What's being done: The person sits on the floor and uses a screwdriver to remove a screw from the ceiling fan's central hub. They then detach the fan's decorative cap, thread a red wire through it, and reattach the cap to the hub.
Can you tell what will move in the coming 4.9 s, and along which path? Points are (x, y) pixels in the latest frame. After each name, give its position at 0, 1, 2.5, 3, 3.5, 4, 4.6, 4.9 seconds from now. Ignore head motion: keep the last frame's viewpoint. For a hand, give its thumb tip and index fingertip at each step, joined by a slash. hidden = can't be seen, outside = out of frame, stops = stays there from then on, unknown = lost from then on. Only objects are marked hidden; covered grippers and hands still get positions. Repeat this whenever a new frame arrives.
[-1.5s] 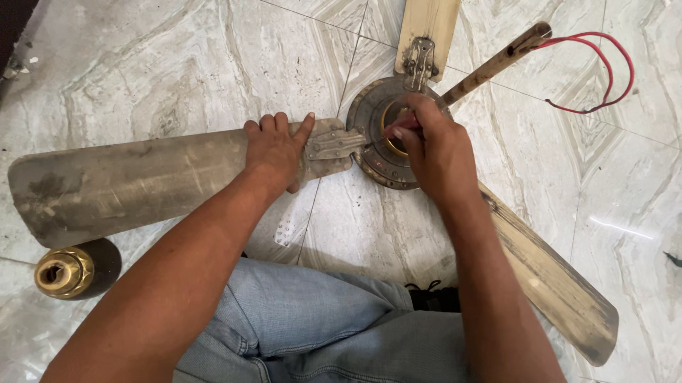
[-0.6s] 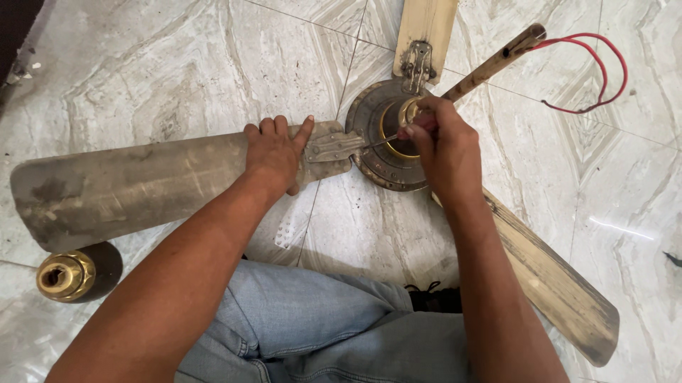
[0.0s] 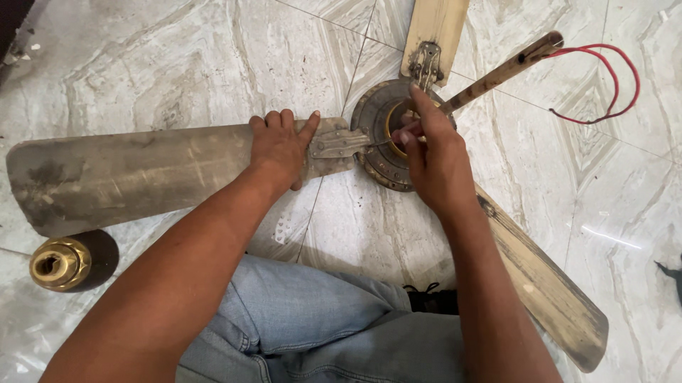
red-handled screwdriver: (400, 136) (412, 122) (399, 128) (405, 128) (404, 128) (414, 127) (402, 130) (402, 131)
right hand: (405, 132)/(413, 87) (423, 125)/(431, 101) (407, 133)/(410, 118) (418, 131)/(422, 116) (418, 129)/(422, 118) (431, 125)/(440, 115) (413, 131)/(418, 126) (414, 131)/(418, 126)

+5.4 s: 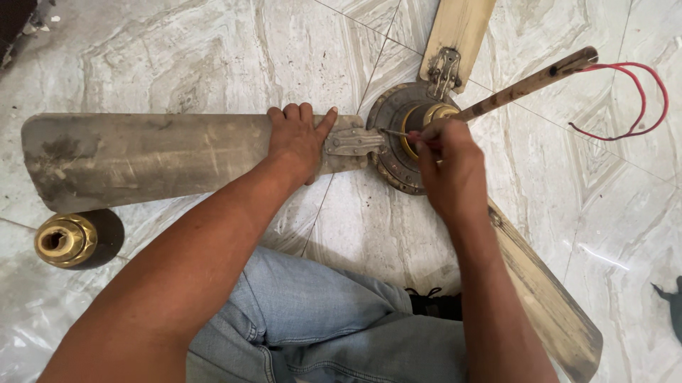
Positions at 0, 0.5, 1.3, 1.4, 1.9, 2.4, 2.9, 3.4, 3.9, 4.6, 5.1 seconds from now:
red-handled screwdriver: (413, 136) (416, 110) (417, 109) (423, 108) (413, 111) (422, 104) (430, 99) (438, 94) (446, 88) (414, 107) (422, 104)
left hand: (302, 180)/(333, 108) (304, 182)/(333, 109) (302, 184)/(332, 109) (303, 184)/(333, 109) (302, 183)/(333, 111) (302, 183)/(332, 112) (312, 185)/(340, 112) (318, 184)/(343, 111) (316, 185)/(343, 111) (308, 175)/(338, 108) (301, 176)/(329, 106)
right hand: (420, 141)/(427, 135) (427, 112)/(445, 54) (413, 107)/(422, 75) (411, 104)/(431, 84) (405, 99)/(423, 68) (412, 104)/(435, 56) (418, 107)/(437, 55) (420, 95)/(445, 45) (434, 99)/(461, 46) (416, 107)/(419, 66) (410, 98)/(437, 57)

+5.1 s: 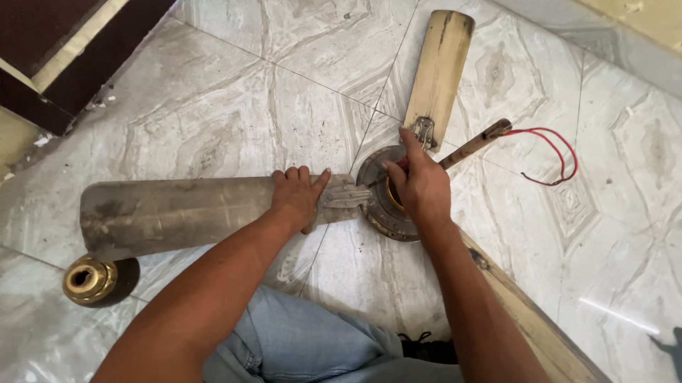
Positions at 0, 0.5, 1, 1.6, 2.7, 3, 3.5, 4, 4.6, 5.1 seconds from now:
red-handled screwdriver: (396, 168) (408, 163) hidden hidden (408, 169) (399, 171) (408, 167) (393, 170) (410, 171) (400, 254)
right hand: (386, 164)/(404, 132) (395, 162)/(415, 134) (387, 164)/(401, 135) (381, 171)/(389, 154) (398, 170)/(415, 150) (393, 174)/(399, 152) (396, 168)/(409, 161) (387, 174)/(392, 145) (393, 162)/(412, 158) (403, 291)/(398, 282)

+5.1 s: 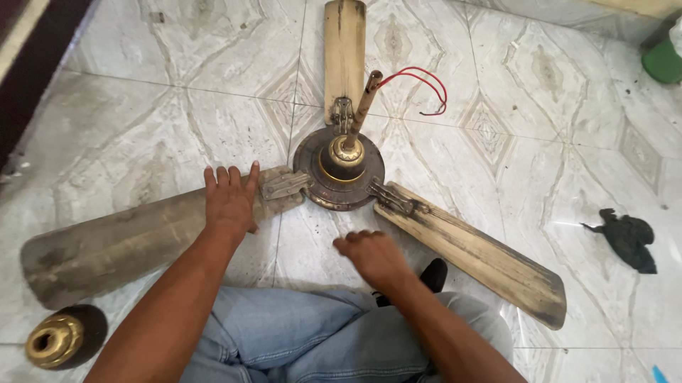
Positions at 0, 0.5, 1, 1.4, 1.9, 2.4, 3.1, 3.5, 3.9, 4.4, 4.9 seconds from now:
red-handled screwdriver: (339, 220) (354, 278) (354, 279) (355, 282) (374, 273) stops
brown and gold fan cap: (65, 337) (65, 337) (52, 335) (76, 361) outside (359, 196) (339, 191) (365, 189) (374, 168) (468, 89) (511, 85)
red wire: (430, 82) (430, 82) (430, 82) (430, 82) (430, 82) (430, 82) (430, 82) (430, 82) (430, 82) (411, 73) outside
left hand: (255, 233)/(255, 163) (52, 210)/outside (79, 344)/(4, 344) (102, 361)/(44, 371) (47, 273)/outside (367, 234)/(338, 159) (340, 203)/(341, 179) (361, 220)/(363, 193) (378, 211)/(377, 189) (403, 101)/(412, 66) (434, 10)/(429, 25)
right hand: (349, 250)/(342, 244) (349, 285)/(354, 261) (346, 282)/(345, 259) (342, 278)/(342, 256) (337, 243)/(329, 217) (398, 182)/(370, 175) (363, 186)/(363, 171) (359, 193)/(383, 175) (363, 183)/(403, 150) (440, 102)/(521, 56) (578, 89)/(508, 62)

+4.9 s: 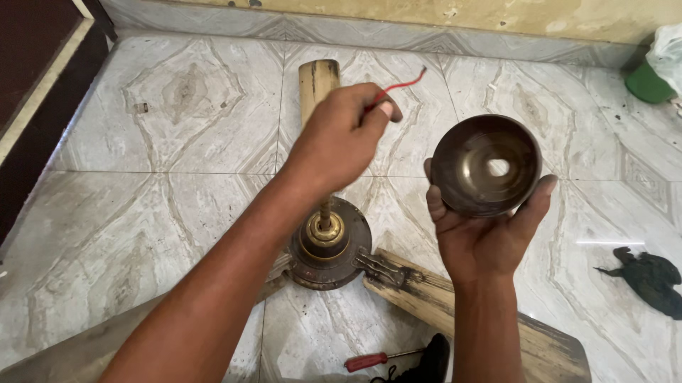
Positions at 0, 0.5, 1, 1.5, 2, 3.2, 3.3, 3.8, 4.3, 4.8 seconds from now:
brown and gold fan cap: (487, 167) (456, 177) (443, 183) (443, 172) (422, 177) (363, 194) (353, 202) (300, 218) (314, 225) (299, 229)
red wire: (392, 87) (434, 185) (419, 173) (422, 173) (425, 172) (426, 166) (417, 172) (373, 209) (393, 225) (375, 227)
left hand: (387, 111)/(387, 122) (421, 188)/(416, 179) (400, 174)/(403, 159) (434, 178)/(417, 177) (415, 180)/(406, 182) (380, 212)/(375, 192) (375, 212)/(362, 186) (336, 248)/(324, 195) (352, 250)/(340, 205) (327, 249)/(335, 213)
right hand: (555, 182)/(479, 145) (531, 189)/(454, 154) (505, 199)/(435, 162) (508, 187)/(447, 153) (476, 194)/(419, 166) (362, 240)/(393, 156) (348, 250)/(383, 159) (289, 277)/(328, 166) (300, 278)/(343, 180) (291, 290)/(323, 187)

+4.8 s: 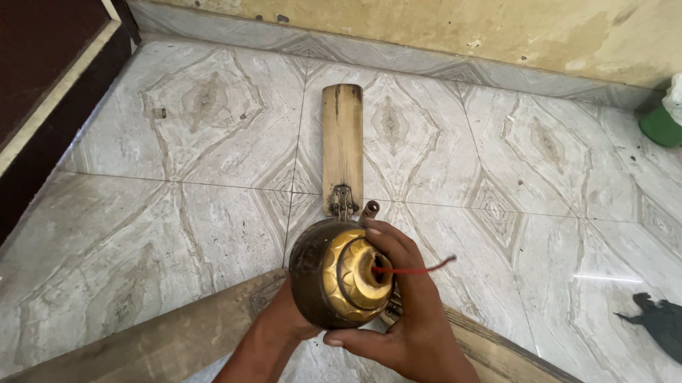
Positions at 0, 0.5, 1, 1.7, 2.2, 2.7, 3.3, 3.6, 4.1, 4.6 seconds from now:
brown and gold fan cap: (341, 274) (342, 275) (343, 273) (403, 257) (369, 243) (370, 224) (365, 221) (369, 236) (374, 228) (381, 234)
red wire: (411, 270) (420, 270) (426, 254) (482, 255) (440, 260) (434, 256) (434, 255) (444, 250) (445, 248) (447, 246)
left hand: (359, 291)/(365, 250) (348, 282)/(370, 259) (358, 249)/(375, 238) (356, 244)/(373, 229) (396, 284)/(361, 196) (388, 266)/(363, 186) (393, 267)/(354, 186) (388, 281)/(347, 200) (386, 277)/(357, 196) (398, 269)/(360, 197)
right hand: (328, 342)/(371, 231) (333, 339)/(373, 227) (390, 270)/(376, 232) (468, 252)/(436, 223) (450, 259)/(422, 240) (465, 249)/(437, 233) (480, 243)/(448, 232) (486, 238)/(457, 229) (477, 238)/(449, 231) (487, 234)/(458, 228)

